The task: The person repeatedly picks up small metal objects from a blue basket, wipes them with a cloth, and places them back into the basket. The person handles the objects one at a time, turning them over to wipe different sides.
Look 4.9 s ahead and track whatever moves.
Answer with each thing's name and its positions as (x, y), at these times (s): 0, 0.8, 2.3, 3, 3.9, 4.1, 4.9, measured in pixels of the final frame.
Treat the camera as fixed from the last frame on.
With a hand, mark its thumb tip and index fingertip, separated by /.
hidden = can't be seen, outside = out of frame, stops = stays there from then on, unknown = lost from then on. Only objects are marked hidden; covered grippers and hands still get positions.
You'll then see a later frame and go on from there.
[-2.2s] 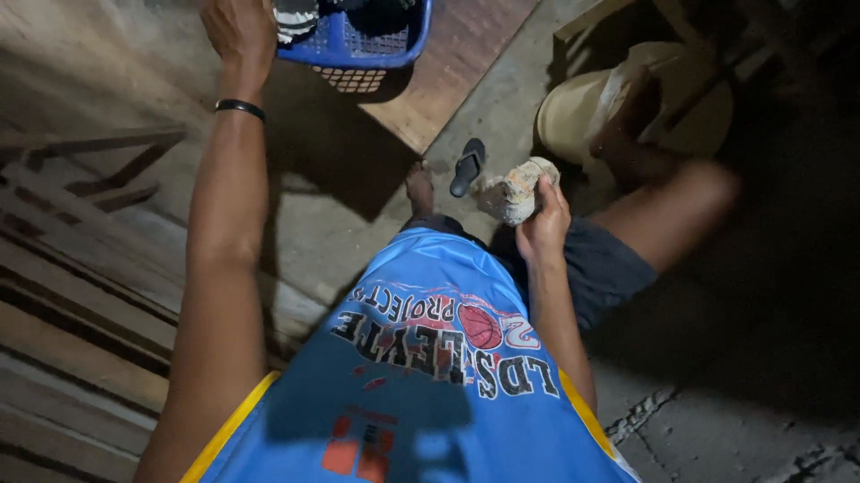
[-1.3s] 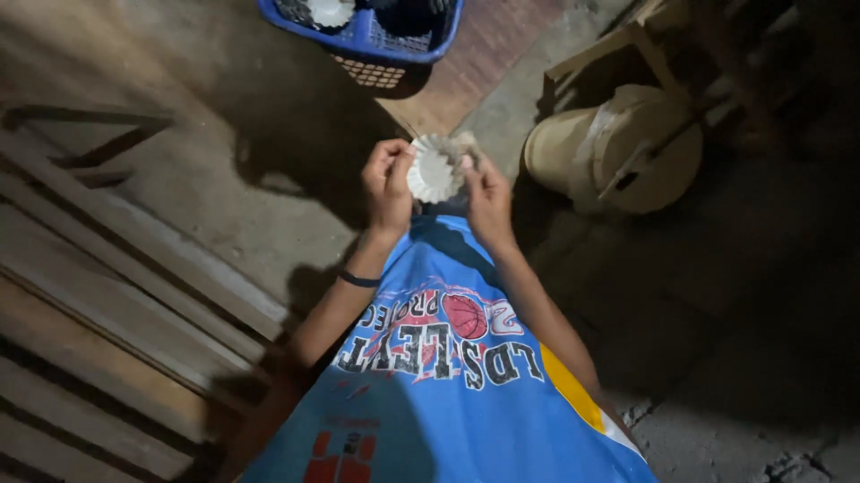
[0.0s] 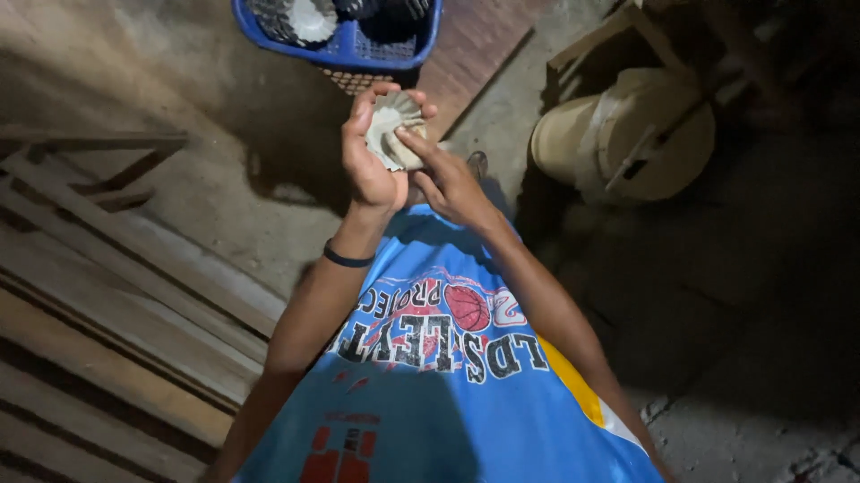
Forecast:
stained off-white cloth: (408, 145) (405, 168) (366, 168) (454, 147) (546, 140) (566, 118) (453, 153)
fluted metal baking mold: (392, 129) (387, 139) (357, 161) (396, 167) (458, 143) (459, 143) (435, 163)
left hand: (364, 109)/(392, 94) (358, 121)/(387, 105) (340, 147)/(348, 128) (380, 153)/(389, 138) (488, 127)/(485, 120) (444, 99)/(485, 103) (422, 130)/(446, 124)
right hand: (413, 168)/(400, 134) (427, 186)/(386, 152) (408, 188)/(368, 161) (463, 173)/(450, 138) (596, 147)/(562, 120) (567, 147)/(569, 99) (474, 173)/(470, 158)

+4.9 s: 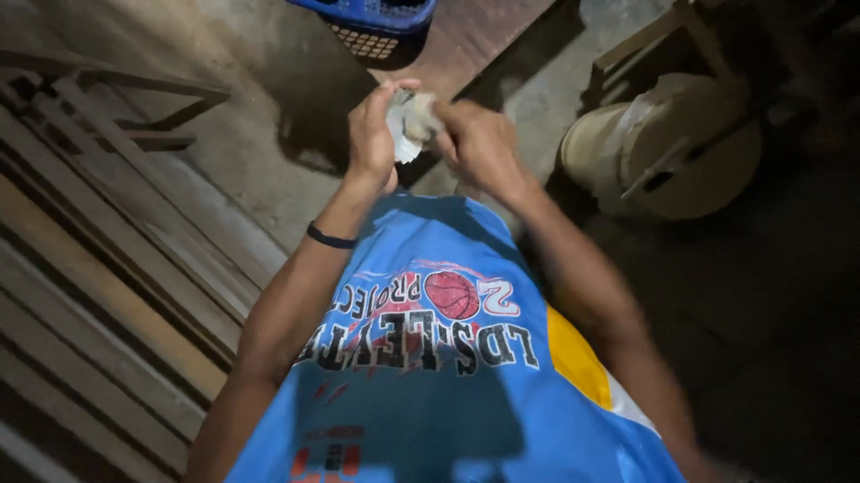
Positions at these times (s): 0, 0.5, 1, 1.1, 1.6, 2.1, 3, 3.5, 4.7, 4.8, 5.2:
stained off-white cloth: (422, 118) (454, 190) (430, 90) (435, 76) (455, 94) (414, 52) (441, 110) hidden (421, 80) (409, 96) (459, 73)
fluted metal baking mold: (404, 127) (443, 129) outside outside outside outside stops
fluted metal baking mold: outside outside outside outside outside outside (413, 69) (453, 84) (428, 59) (415, 58) (386, 34)
left hand: (388, 88)/(417, 86) (441, 116)/(456, 92) outside unknown
right hand: (440, 142)/(440, 127) (446, 150)/(436, 155) (435, 68)/(432, 77) (445, 57)/(442, 64) (475, 75)/(473, 76) (417, 40)/(416, 43) (426, 92)/(433, 88) (454, 109)/(455, 81) (412, 138)/(408, 82) (422, 149)/(412, 96) (449, 118)/(469, 73)

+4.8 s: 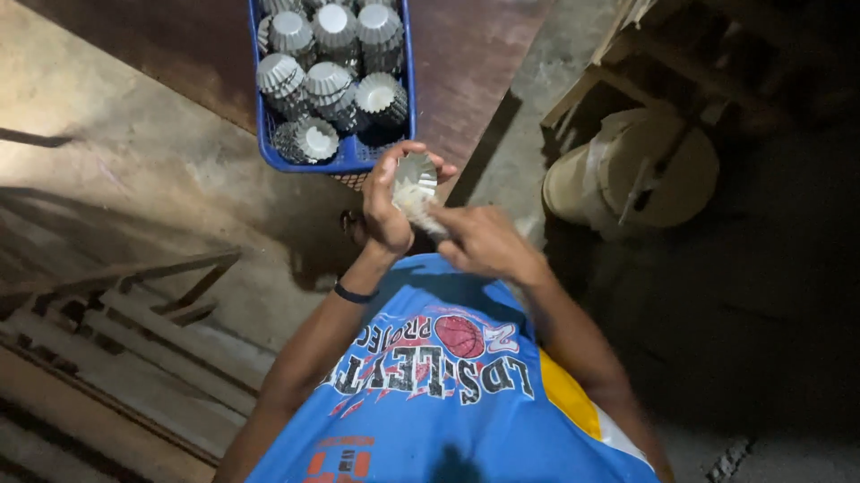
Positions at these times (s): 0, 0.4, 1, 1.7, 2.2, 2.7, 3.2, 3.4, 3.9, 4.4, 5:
stained off-white cloth: (419, 209) (449, 179) (427, 203) (454, 246) (486, 195) (499, 180) (453, 162) (454, 175) (364, 84) (424, 54) (514, 251)
fluted metal baking mold: (415, 181) (390, 174) (420, 182) (432, 207) (464, 210) (480, 185) (313, 69) (303, 82) (288, 77) stops
left hand: (386, 161)/(419, 146) (366, 154)/(395, 136) (404, 167)/(424, 149) (434, 200)/(447, 177) (470, 205)/(467, 171) (491, 206)/(497, 174) (315, 56)/(287, 26) (302, 65)/(289, 39) (333, 96)/(321, 83) (327, 84)/(310, 64) (296, 67)/(266, 45)
right hand: (443, 245)/(421, 208) (453, 213)/(456, 176) (438, 238)/(433, 198) (449, 261)/(440, 228) (513, 189)/(479, 194) (527, 169)/(483, 163) (496, 139)/(460, 134) (468, 162)/(467, 155) (367, 97)/(371, 97) (409, 80)/(430, 61) (499, 247)/(524, 252)

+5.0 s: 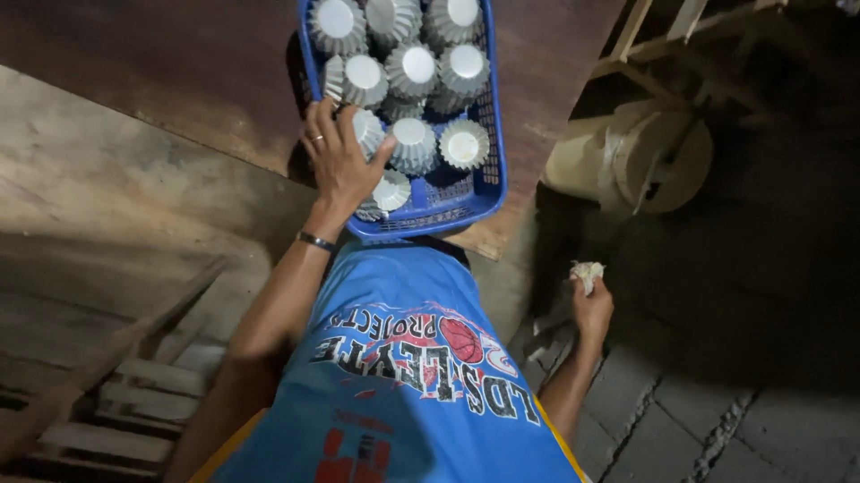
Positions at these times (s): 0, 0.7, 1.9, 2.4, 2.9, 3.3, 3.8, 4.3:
stained off-white cloth: (586, 276) (626, 265) (569, 242) (501, 271) (576, 271) (590, 278) (607, 267) (606, 248)
fluted metal baking mold: (390, 190) (380, 181) (553, 255) (510, 282) (569, 285) (615, 294) (657, 294) (603, 268)
left hand: (396, 139)/(352, 110) (401, 192)/(397, 198) (528, 245)/(531, 223) (494, 260)/(522, 250) (564, 261)/(592, 244) (619, 276)/(641, 260) (663, 293)/(677, 266) (605, 271)/(617, 230)
right hand: (575, 275)/(591, 273) (629, 256)/(630, 257) (541, 273)/(543, 252) (488, 313)/(485, 279) (570, 312)/(575, 268) (595, 314)/(588, 282) (606, 303)/(601, 267) (606, 282)/(603, 260)

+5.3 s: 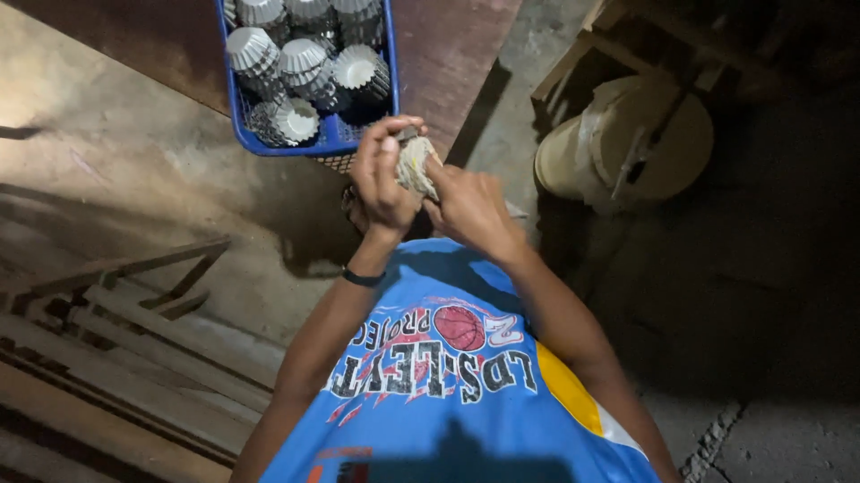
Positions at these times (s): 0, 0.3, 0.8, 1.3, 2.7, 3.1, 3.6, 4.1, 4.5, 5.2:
stained off-white cloth: (418, 168) (440, 175) (458, 170) (421, 195) (431, 191) (433, 198) (414, 164) (402, 160) (413, 170) (416, 171)
fluted metal baking mold: (406, 150) (377, 145) (385, 150) (416, 175) outside outside stops
fluted metal baking mold: (234, 1) (234, 1) (234, 1) (234, 1) (234, 1) outside (254, 9) outside outside outside
left hand: (390, 138)/(410, 122) (340, 124)/(366, 102) (320, 126)/(381, 107) (397, 157)/(428, 150) (340, 3)/outside (242, 3)/outside (263, 41)/outside (259, 23)/outside outside outside
right hand: (422, 205)/(423, 165) (442, 212)/(445, 177) (446, 203)/(468, 189) (424, 221)/(420, 213) (418, 203)/(424, 193) (415, 208)/(424, 199) (397, 177)/(407, 165) (386, 173)/(395, 169) (396, 181)/(404, 172) (398, 182)/(410, 172)

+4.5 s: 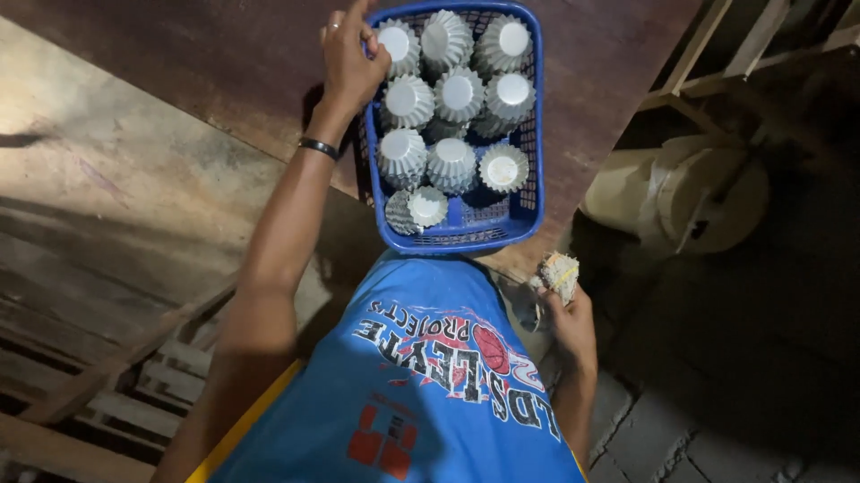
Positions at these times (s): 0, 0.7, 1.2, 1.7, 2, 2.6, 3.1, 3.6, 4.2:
stained off-white cloth: (558, 278) (560, 279) (560, 277) (571, 272) (596, 275) (636, 295) (662, 309) (683, 297) (637, 332)
fluted metal baking mold: (427, 207) (427, 207) (430, 205) (420, 201) (420, 198) (415, 199) (413, 198) (523, 243) (580, 299)
left hand: (373, 37)/outside (415, 48)/(395, 21) (436, 207)/(434, 196) (437, 215)/(437, 221) (435, 215)/(436, 219) (437, 201)/(428, 204) (433, 199)/(425, 206) (509, 261)/(507, 258) (564, 294)/(610, 271)
right hand: (543, 289)/(544, 276) (545, 291)/(548, 274) (544, 289)/(549, 281) (555, 283)/(562, 285) (577, 290)/(584, 287) (623, 309)/(625, 298) (644, 322)/(649, 304) (665, 305)/(671, 293) (620, 358)/(625, 334)

